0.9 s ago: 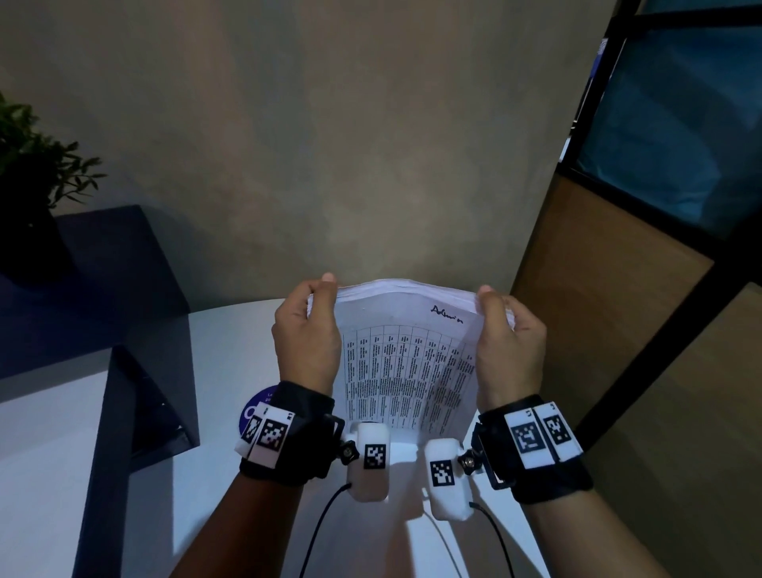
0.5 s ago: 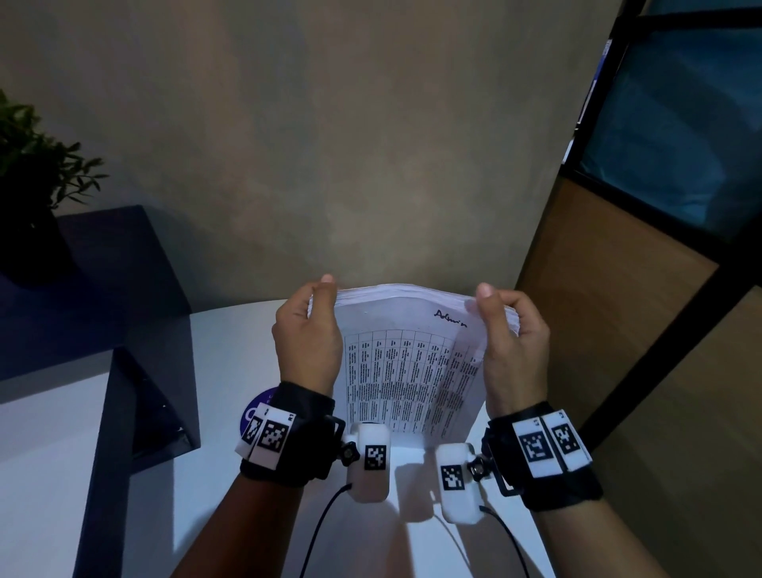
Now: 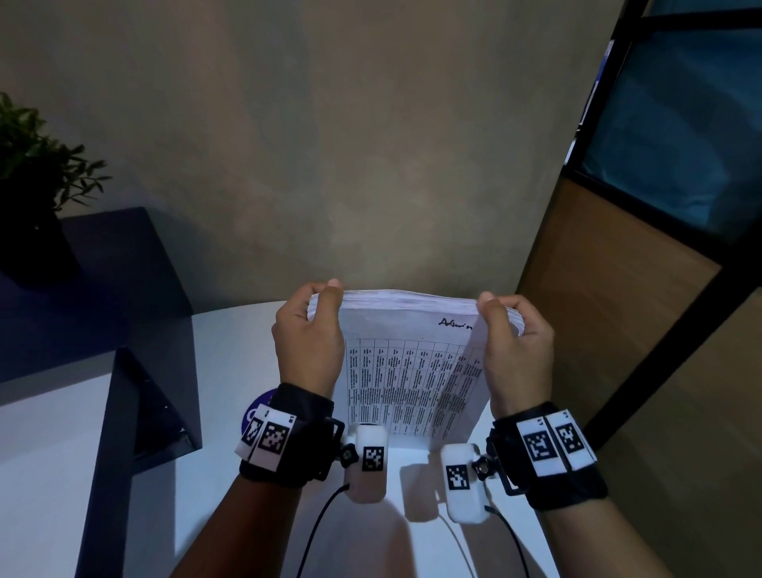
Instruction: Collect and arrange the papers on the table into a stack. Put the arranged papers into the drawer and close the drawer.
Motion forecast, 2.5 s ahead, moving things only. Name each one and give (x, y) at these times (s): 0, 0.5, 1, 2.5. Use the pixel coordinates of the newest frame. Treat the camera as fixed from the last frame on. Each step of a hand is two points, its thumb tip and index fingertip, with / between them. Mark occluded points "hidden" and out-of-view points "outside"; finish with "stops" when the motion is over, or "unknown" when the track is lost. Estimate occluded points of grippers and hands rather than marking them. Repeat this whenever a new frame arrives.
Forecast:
stack of printed papers: (413, 369) (411, 369) (408, 368) (418, 336)
left hand: (335, 280)/(344, 306) (331, 276)/(341, 315) (365, 344)/(345, 320) (355, 415)/(343, 384)
right hand: (486, 292)/(480, 313) (450, 331)/(477, 307) (454, 328)/(471, 310) (460, 336)/(469, 314)

